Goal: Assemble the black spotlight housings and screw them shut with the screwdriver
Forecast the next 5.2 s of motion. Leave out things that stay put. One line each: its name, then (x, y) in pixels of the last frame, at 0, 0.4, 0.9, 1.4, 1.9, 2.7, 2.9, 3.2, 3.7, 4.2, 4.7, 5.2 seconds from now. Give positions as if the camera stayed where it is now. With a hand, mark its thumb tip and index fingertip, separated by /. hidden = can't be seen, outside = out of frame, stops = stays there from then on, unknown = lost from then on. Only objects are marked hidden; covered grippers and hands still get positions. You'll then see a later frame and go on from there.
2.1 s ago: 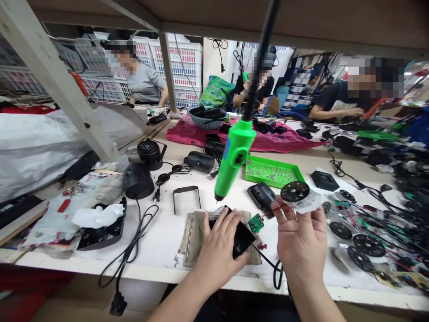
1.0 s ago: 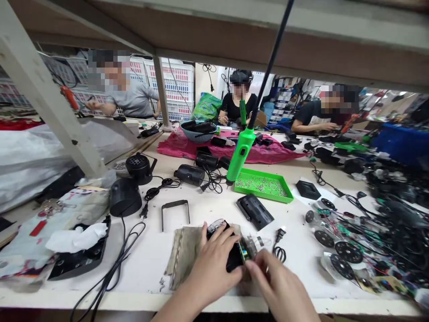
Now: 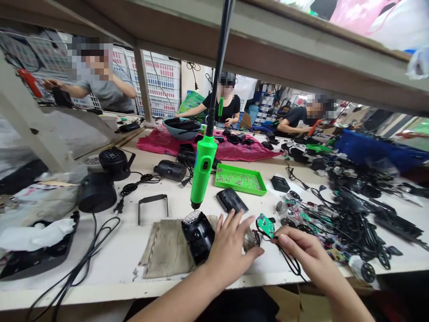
motor and disc assembly with circuit board and cord: (251, 240) (246, 240) (265, 238) (227, 215) (230, 239) (223, 233) (216, 233) (193, 232) stops
left hand: (258, 250)/(255, 224) (254, 243)/(252, 227) (261, 248)/(244, 216) (228, 223)/(220, 206) (221, 247)/(207, 221) (196, 260)/(199, 235) (189, 258)/(196, 251) (185, 258)/(192, 245) (185, 257)/(187, 262) stops
right hand: (277, 234)/(274, 247) (290, 232)/(281, 244) (324, 200)/(311, 208) (288, 211)/(287, 214) (242, 249)/(241, 246) (234, 238)/(232, 238) (226, 234)/(226, 235) (204, 229)/(202, 234) stops

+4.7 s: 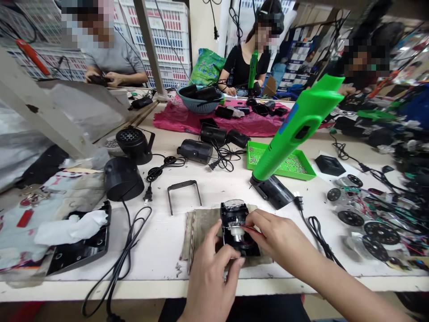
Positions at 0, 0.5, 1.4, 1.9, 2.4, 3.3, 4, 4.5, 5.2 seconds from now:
left hand: (233, 257)/(237, 259) (232, 255)/(237, 262) (233, 255)/(235, 258) (233, 256)/(231, 254) (233, 256)/(230, 250) (236, 255)/(241, 253) (244, 256)/(246, 253) stops
right hand: (250, 227)/(249, 229) (249, 227)/(249, 232) (265, 254)/(267, 247) (283, 262)/(276, 265) (257, 246)/(248, 250) (278, 256)/(270, 249) (279, 244)/(260, 236) (263, 241)/(259, 241) (262, 247)/(252, 240)

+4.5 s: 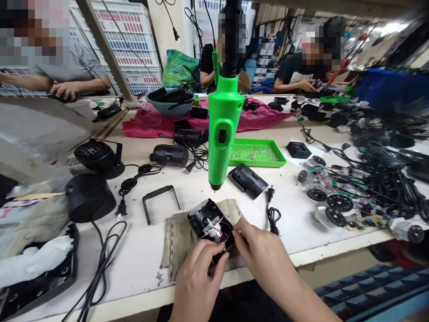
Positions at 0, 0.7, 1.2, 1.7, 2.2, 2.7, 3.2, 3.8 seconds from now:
right hand: (239, 233)/(236, 234) (237, 239)/(230, 234) (244, 244)/(229, 234) (240, 242)/(234, 235) (220, 233)/(216, 238) (245, 221)/(239, 219) (229, 220)/(226, 218) (234, 209)/(232, 202)

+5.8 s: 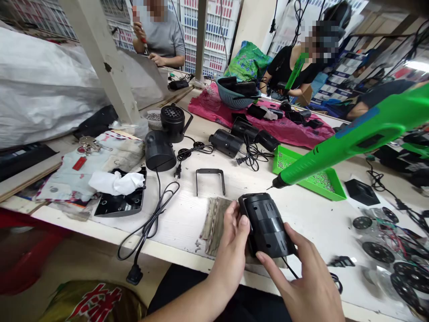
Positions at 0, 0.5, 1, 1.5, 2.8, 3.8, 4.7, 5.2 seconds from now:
black housing half with lens and bracket: (247, 229) (252, 231) (255, 227) (256, 227) (254, 221) (253, 218) (250, 222) (257, 228)
black curved housing cover: (268, 227) (275, 238) (278, 237) (278, 236) (276, 238) (273, 235) (269, 234) (276, 243)
left hand: (243, 214)/(238, 200) (278, 224)/(257, 205) (284, 220)/(251, 198) (284, 221)/(256, 198) (284, 220)/(267, 207) (281, 218)/(261, 202) (273, 222)/(263, 214) (286, 242)/(260, 214)
right hand: (265, 252)/(286, 226) (270, 266)/(293, 242) (274, 264)/(294, 241) (270, 267)/(294, 241) (271, 268)/(292, 238) (272, 262)/(293, 232) (283, 272)/(307, 241) (322, 272)/(310, 269)

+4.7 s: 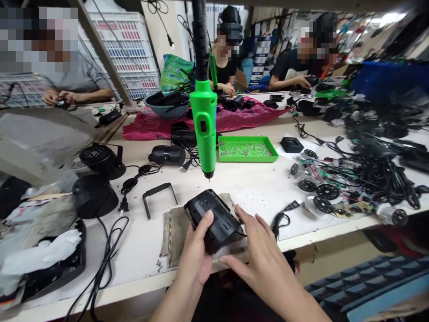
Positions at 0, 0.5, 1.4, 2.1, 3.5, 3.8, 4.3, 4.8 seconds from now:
black housing half with lens and bracket: (195, 219) (196, 223) (202, 226) (193, 215) (191, 223) (189, 226) (190, 227) (186, 223)
black curved housing cover: (214, 221) (216, 227) (221, 227) (212, 215) (208, 225) (206, 230) stops
green electric screwdriver: (204, 129) (204, 129) (204, 129) (204, 129) (211, 138) (239, 140) (274, 147) (276, 151)
left hand: (210, 210)/(209, 205) (215, 222)/(204, 208) (223, 247)/(224, 218) (212, 214)/(218, 210) (210, 217)/(205, 203) (205, 225)/(205, 210) (199, 225)/(201, 213) (195, 219)/(204, 215)
right hand: (227, 247)/(234, 212) (251, 230)/(245, 233) (237, 226)/(225, 212) (242, 229)/(241, 238) (217, 130)/(204, 130) (241, 136)/(235, 129) (285, 147)/(253, 137) (277, 147)/(259, 139)

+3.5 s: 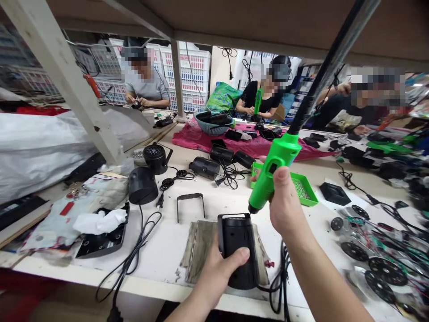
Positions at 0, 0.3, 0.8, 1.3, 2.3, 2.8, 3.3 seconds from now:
black housing half with lens and bracket: (223, 243) (221, 246) (218, 247) (213, 241) stops
black curved housing cover: (240, 252) (237, 257) (234, 258) (229, 254) (229, 249) stops
green electric screwdriver: (273, 173) (305, 184) (342, 206) (332, 206) (391, 224) (397, 227) (411, 269)
left hand: (247, 246)/(238, 228) (241, 252)/(236, 234) (231, 249)/(228, 235) (225, 241)/(228, 238) (225, 241)/(230, 240) (227, 240)/(230, 237) (232, 242)/(229, 232)
right hand: (284, 168)/(260, 159) (312, 182)/(293, 168) (373, 213)/(315, 183) (352, 204)/(322, 187) (336, 229)/(342, 204) (336, 241)/(334, 211) (398, 281)/(350, 225)

